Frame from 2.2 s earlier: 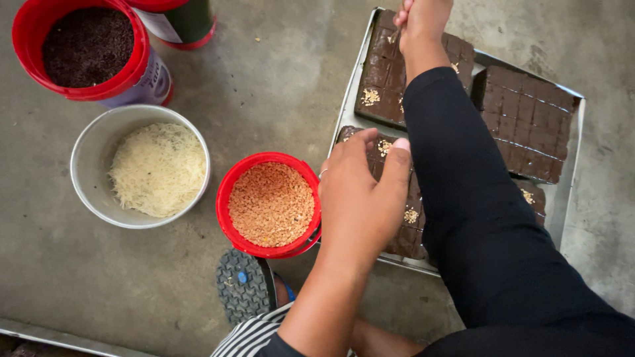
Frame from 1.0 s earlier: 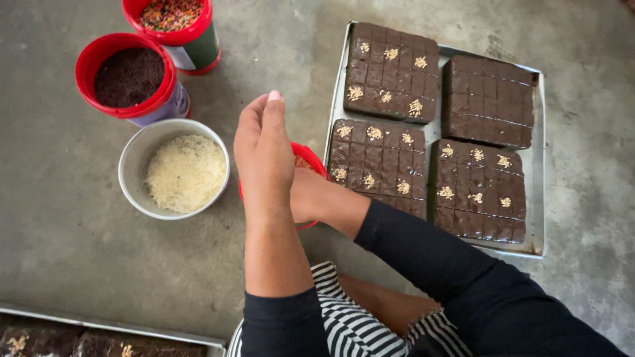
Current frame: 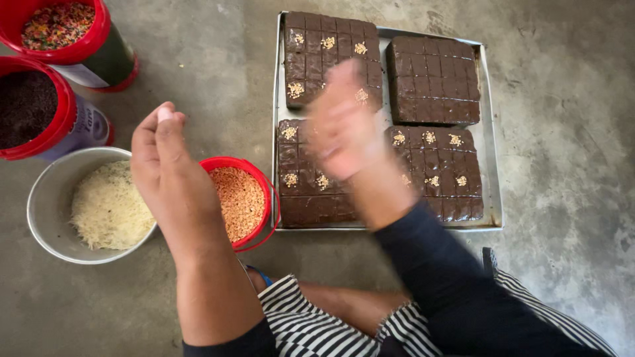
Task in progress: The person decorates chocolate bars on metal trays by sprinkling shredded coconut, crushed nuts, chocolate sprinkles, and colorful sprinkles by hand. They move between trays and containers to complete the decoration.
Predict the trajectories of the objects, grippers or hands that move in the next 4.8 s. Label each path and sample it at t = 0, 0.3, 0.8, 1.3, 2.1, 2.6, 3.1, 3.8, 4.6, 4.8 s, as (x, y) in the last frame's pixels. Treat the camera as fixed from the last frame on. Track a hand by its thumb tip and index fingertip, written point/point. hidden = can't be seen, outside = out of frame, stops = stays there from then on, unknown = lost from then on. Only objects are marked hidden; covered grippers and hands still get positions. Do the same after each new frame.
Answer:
left hand: (165, 115)/(176, 108) (184, 114)/(190, 110) (211, 123)/(216, 120) (270, 143)/(276, 138) (259, 155)/(264, 149) (248, 166)/(255, 158) (253, 165)/(260, 156) (259, 163)/(264, 155) (218, 148)/(218, 164) (213, 148)/(217, 164)
right hand: (347, 71)/(349, 112) (482, 32)/(454, 65) (471, 58)/(446, 79) (483, 62)/(457, 86) (510, 71)/(482, 92) (476, 31)/(470, 43) (449, 24)/(444, 37) (412, 21)/(409, 36) (267, 87)/(267, 132) (229, 136)/(227, 152)

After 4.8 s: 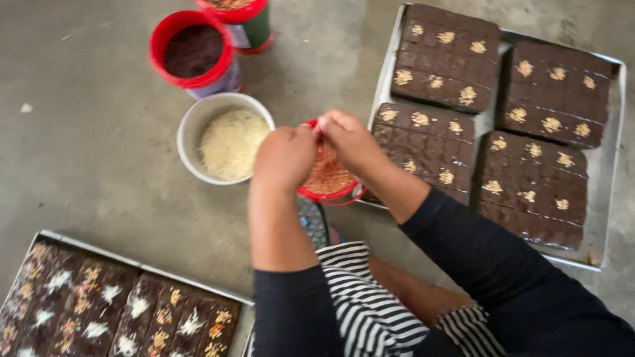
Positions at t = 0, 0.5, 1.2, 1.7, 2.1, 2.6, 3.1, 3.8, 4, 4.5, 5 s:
pink tub of crushed nuts with red rim: (325, 167) (328, 173) (332, 75) (309, 31) stops
metal bowl of shredded coconut: (226, 139) (226, 139) (226, 139) (225, 139) (171, 181) stops
purple tub of chocolate sprinkles with red rim: (196, 55) (196, 55) (196, 55) (196, 55) (196, 55) (240, 76) (283, 135) stops
left hand: (305, 123)/(302, 139) (328, 108)/(325, 128) (357, 89)/(340, 96) (343, 75)/(312, 80) (325, 64)/(292, 68) (318, 69)/(295, 69) (336, 84)/(335, 96) (304, 90)/(286, 91) (301, 92)/(285, 93) (296, 88)/(283, 94) (291, 86)/(281, 94)
right hand: (320, 116)/(314, 131) (328, 147)/(323, 136) (337, 77)/(345, 82) (290, 78)/(288, 60) (277, 83)/(270, 56) (303, 89)/(297, 80) (344, 144)/(331, 120) (300, 105)/(292, 117) (306, 97)/(289, 112) (304, 77)/(297, 95) (326, 64)/(313, 99)

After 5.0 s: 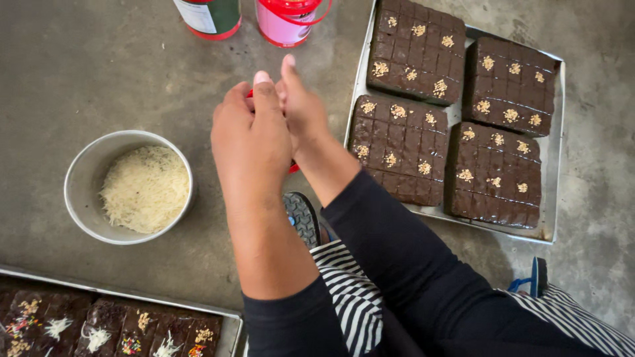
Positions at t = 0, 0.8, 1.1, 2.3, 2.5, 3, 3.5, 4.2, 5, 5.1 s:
left hand: (262, 76)/(248, 85) (298, 70)/(269, 77) (299, 72)/(271, 80) (358, 89)/(336, 97) (358, 88)/(334, 95) (361, 86)/(345, 108) (369, 88)/(346, 101) (364, 78)/(338, 89) (357, 93)/(338, 111) (362, 98)/(346, 118)
right hand: (292, 54)/(280, 91) (408, 67)/(392, 99) (470, 74)/(445, 100) (479, 95)/(455, 121) (494, 110)/(471, 130) (458, 131)/(437, 159) (439, 124)/(417, 154) (399, 111)/(382, 143) (528, 125)/(521, 137) (543, 125)/(530, 134)

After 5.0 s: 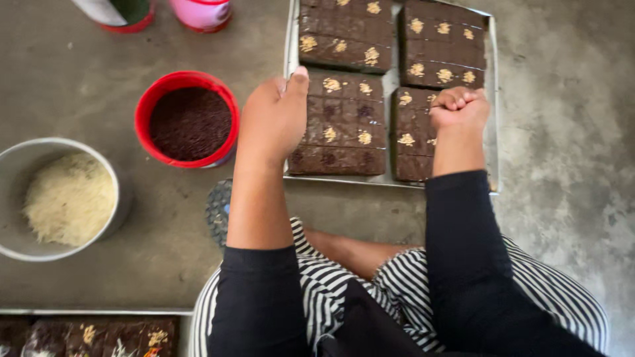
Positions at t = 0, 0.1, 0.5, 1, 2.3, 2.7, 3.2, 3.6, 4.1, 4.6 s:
left hand: (299, 74)/(287, 95) (305, 78)/(296, 101) (319, 98)/(320, 116) (313, 98)/(311, 106) (285, 96)/(286, 101) (281, 87)/(283, 93) (290, 87)/(290, 95) (293, 84)/(292, 96) (298, 83)/(299, 100) (300, 78)/(298, 100)
right hand: (480, 87)/(473, 99) (494, 85)/(482, 96) (460, 76)/(438, 102) (491, 82)/(467, 101) (516, 112)/(493, 124) (492, 118)/(470, 142) (486, 117)/(463, 139) (461, 111)/(440, 137) (433, 105)/(413, 132) (423, 111)/(403, 134)

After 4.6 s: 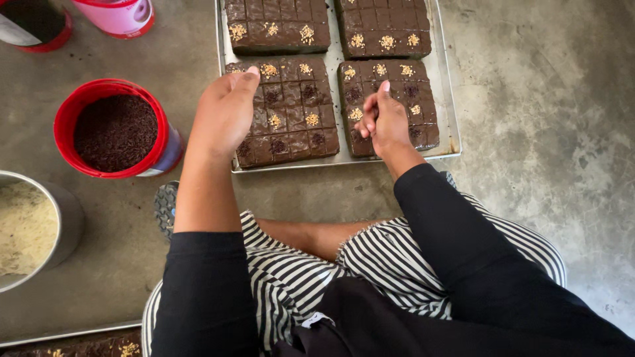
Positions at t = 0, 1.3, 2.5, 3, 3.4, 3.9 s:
left hand: (252, 70)/(257, 93) (171, 55)/(148, 75) (244, 54)/(231, 58) (250, 60)/(240, 63) (255, 59)/(244, 64) (252, 64)/(244, 69)
right hand: (389, 84)/(373, 111) (150, 105)/(158, 113) outside outside outside outside

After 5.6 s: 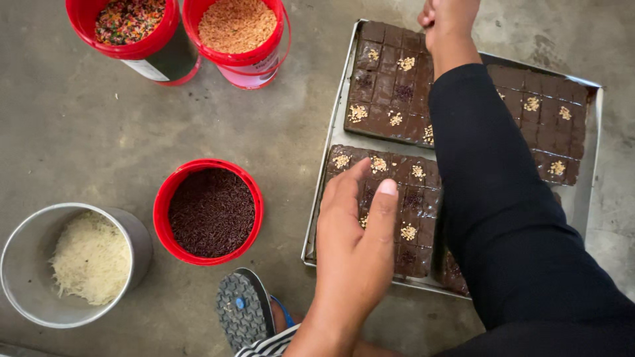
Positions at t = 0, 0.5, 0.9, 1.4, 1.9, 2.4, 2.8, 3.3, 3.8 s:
left hand: (388, 185)/(366, 162) (393, 189)/(370, 160) (385, 176)/(363, 148) (237, 116)/(273, 125) (248, 107)/(233, 112) (241, 111)/(251, 129) (233, 118)/(227, 105) (310, 144)/(291, 128) (315, 158)/(307, 143)

